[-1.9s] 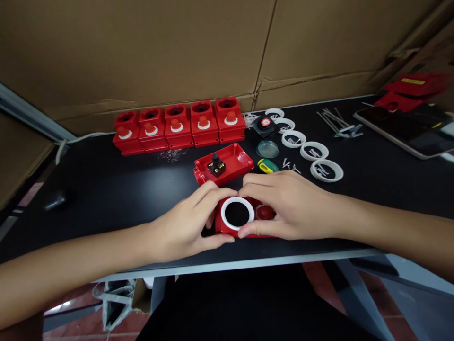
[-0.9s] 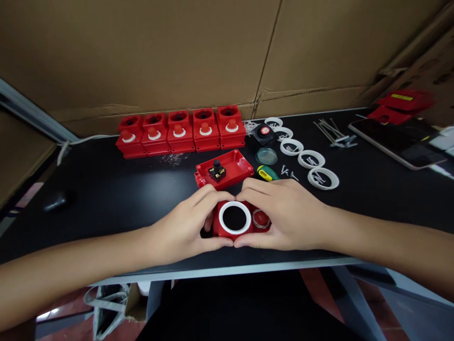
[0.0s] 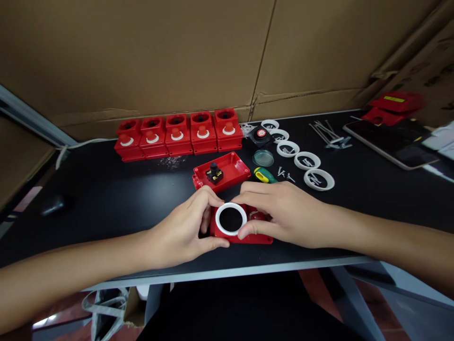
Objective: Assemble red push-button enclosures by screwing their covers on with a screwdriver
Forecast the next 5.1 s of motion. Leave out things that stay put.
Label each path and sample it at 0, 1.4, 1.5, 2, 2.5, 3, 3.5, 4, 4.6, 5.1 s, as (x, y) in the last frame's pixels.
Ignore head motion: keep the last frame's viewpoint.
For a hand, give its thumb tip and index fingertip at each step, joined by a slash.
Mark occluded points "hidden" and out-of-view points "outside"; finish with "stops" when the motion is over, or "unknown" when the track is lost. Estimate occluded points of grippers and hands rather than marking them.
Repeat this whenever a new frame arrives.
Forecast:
left hand: (233, 245)/(221, 215) (231, 239)/(219, 214) (233, 241)/(221, 212) (236, 248)/(234, 211) (233, 249)/(230, 213) (231, 248)/(219, 220) (237, 254)/(235, 212) (236, 250)/(236, 212) (234, 251)/(227, 216) (233, 250)/(234, 209)
right hand: (234, 235)/(234, 216) (235, 226)/(234, 207) (234, 230)/(233, 209) (229, 240)/(242, 213) (235, 244)/(241, 210) (240, 232)/(241, 211) (233, 255)/(245, 214) (232, 244)/(245, 214) (238, 236)/(244, 213) (236, 244)/(242, 213)

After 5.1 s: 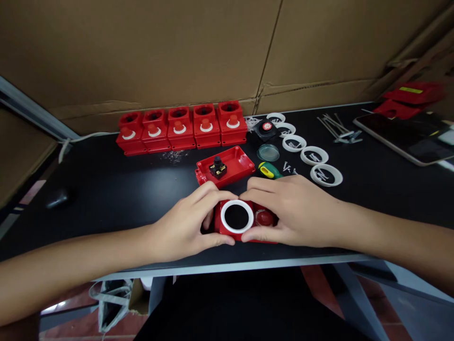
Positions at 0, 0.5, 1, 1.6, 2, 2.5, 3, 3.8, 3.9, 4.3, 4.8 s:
left hand: (236, 245)/(237, 205) (240, 245)/(238, 207) (238, 247)/(228, 211) (237, 245)/(231, 209) (236, 245)/(233, 205) (238, 244)/(235, 206) (241, 247)/(236, 206) (239, 245)/(223, 208) (240, 246)/(231, 205) (240, 242)/(222, 211) (245, 247)/(229, 210)
right hand: (239, 239)/(246, 208) (236, 238)/(250, 210) (246, 231)/(245, 211) (239, 237)/(245, 207) (238, 234)/(243, 208) (239, 230)/(249, 212) (234, 243)/(245, 209) (243, 230)/(242, 212) (238, 244)/(243, 210) (242, 231)/(245, 210) (235, 248)/(247, 208)

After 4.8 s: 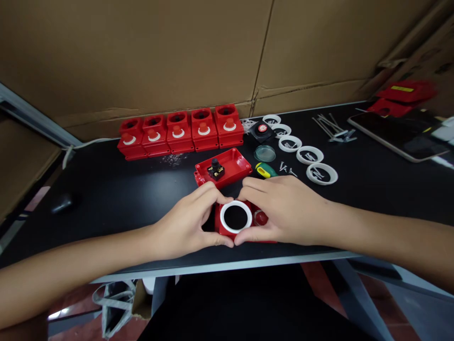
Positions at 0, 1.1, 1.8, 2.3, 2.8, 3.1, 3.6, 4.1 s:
white plastic ring: (236, 217) (235, 212) (234, 213) (246, 202) (319, 103) (307, 114) (283, 132) (293, 117)
red enclosure cover with push button: (245, 222) (244, 220) (245, 217) (244, 216) (215, 158) (217, 159) (222, 165) (222, 163)
red enclosure base with switch block: (223, 169) (223, 169) (223, 169) (223, 169) (223, 169) (223, 169) (224, 179) (223, 179)
left hand: (243, 246)/(227, 211) (238, 238)/(215, 215) (238, 238)/(206, 211) (235, 236)/(201, 213) (211, 181)/(174, 171) (214, 179)/(183, 167) (214, 186)/(196, 155) (208, 188)/(200, 155)
right hand: (234, 248)/(246, 208) (246, 217)/(244, 207) (238, 229)/(230, 202) (250, 215)/(238, 185) (321, 119)/(308, 72) (310, 124)/(291, 104) (278, 142)/(269, 118) (292, 126)/(278, 114)

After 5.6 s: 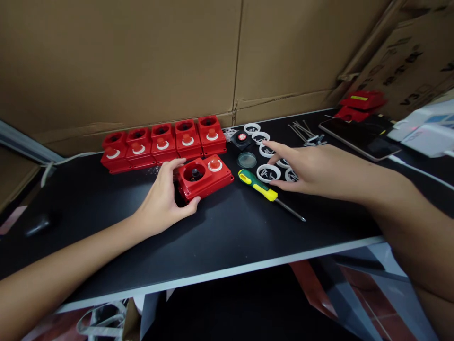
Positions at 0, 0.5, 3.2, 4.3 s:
red enclosure cover with push button: (204, 174) (193, 178) hidden (94, 150)
red enclosure base with switch block: (207, 188) (195, 193) hidden (99, 166)
left hand: (195, 198)/(185, 162) (181, 201)/(180, 167) unknown
right hand: (271, 179)/(259, 144) (271, 183)/(261, 159) (283, 171)/(276, 162) (271, 130)/(262, 134)

